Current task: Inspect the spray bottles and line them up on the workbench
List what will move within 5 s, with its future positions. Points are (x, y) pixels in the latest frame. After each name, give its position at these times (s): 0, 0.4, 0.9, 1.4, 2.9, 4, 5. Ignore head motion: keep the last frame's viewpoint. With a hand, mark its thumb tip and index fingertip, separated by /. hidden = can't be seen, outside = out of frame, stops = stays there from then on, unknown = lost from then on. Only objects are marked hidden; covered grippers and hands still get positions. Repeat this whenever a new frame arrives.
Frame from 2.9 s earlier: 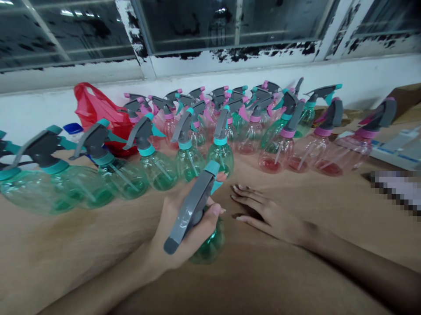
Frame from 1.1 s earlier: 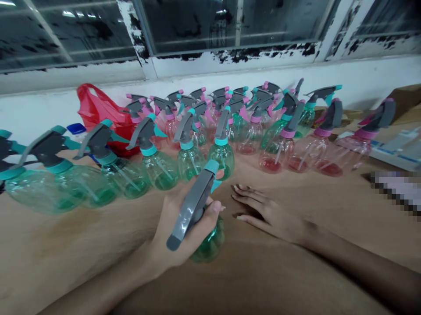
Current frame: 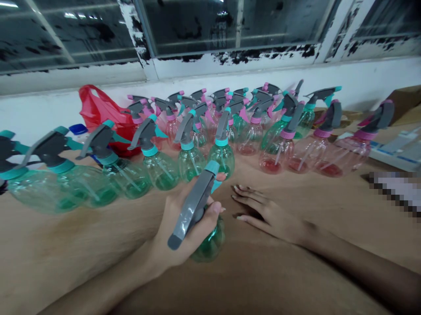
green spray bottle: (202, 220) (209, 217) (265, 171) (254, 154) (251, 150) stops
pink spray bottle: (279, 147) (279, 147) (279, 147) (279, 147) (280, 145) (211, 218) (208, 212)
left hand: (219, 202)/(226, 215) (225, 198)/(232, 210) (282, 156)/(278, 152) (247, 200)/(244, 177) (287, 156)/(285, 154) (222, 201)/(234, 195) (218, 197)/(226, 195)
right hand: (242, 220)/(232, 197) (243, 229)/(232, 197) (256, 203)/(263, 167) (250, 168)/(261, 150) (280, 147)/(288, 140) (244, 260)/(237, 200) (243, 218)/(237, 191)

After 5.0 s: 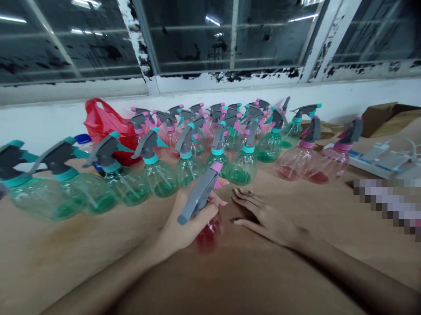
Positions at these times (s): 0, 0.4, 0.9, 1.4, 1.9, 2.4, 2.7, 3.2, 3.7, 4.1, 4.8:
left hand: (215, 202)/(222, 200) (216, 203)/(223, 193) (216, 203)/(224, 183) (216, 203)/(224, 185) (219, 198)/(223, 202) (221, 195)/(220, 201) (220, 193)/(219, 203) (218, 194)/(221, 207) (219, 194)/(220, 204) (219, 192)/(221, 207) (221, 192)/(222, 200)

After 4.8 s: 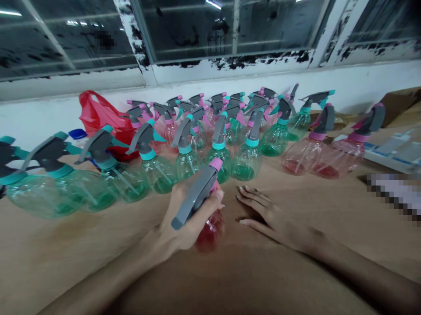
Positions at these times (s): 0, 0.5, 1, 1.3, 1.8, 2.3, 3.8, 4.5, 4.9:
left hand: (222, 190)/(222, 198) (218, 192)/(222, 207) (218, 192)/(223, 208) (218, 192)/(223, 208) (219, 193)/(222, 208) (220, 193)/(221, 201) (218, 192)/(218, 197) (218, 190)/(219, 195) (217, 190)/(219, 185)

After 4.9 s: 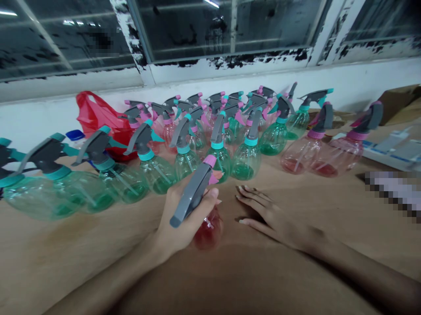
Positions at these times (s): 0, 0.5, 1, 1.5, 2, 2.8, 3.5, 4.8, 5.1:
pink spray bottle: (203, 213) (203, 213) (203, 213) (203, 213) (203, 213) (205, 214) (234, 210) (279, 152) (274, 146)
left hand: (216, 191)/(218, 185) (216, 190)/(217, 181) (216, 191)/(219, 178) (217, 190)/(218, 185) (216, 191)/(217, 202) (217, 191)/(220, 178) (250, 185)/(253, 176) (255, 200)/(257, 191) (263, 192)/(269, 188)

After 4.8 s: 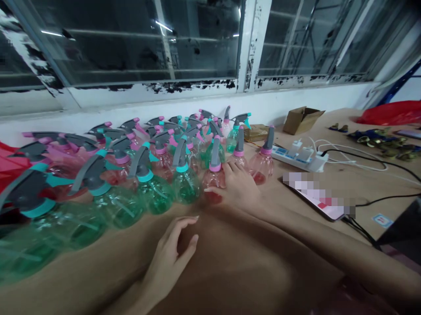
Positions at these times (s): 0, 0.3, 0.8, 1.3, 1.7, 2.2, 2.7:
pink spray bottle: (237, 157) (237, 157) (237, 157) (235, 160) (242, 185) (192, 247) (110, 280)
left hand: (192, 235)/(195, 222) (199, 223)/(205, 218) (210, 218)/(216, 211) (227, 200)/(228, 194) (233, 198)/(228, 190) (205, 230)/(203, 209) (117, 259)/(135, 237)
right hand: (208, 184)/(218, 170) (205, 179)/(215, 163) (243, 164)/(246, 158) (231, 162)/(239, 153) (239, 190)/(248, 180) (167, 292)/(191, 235) (143, 306)/(149, 246)

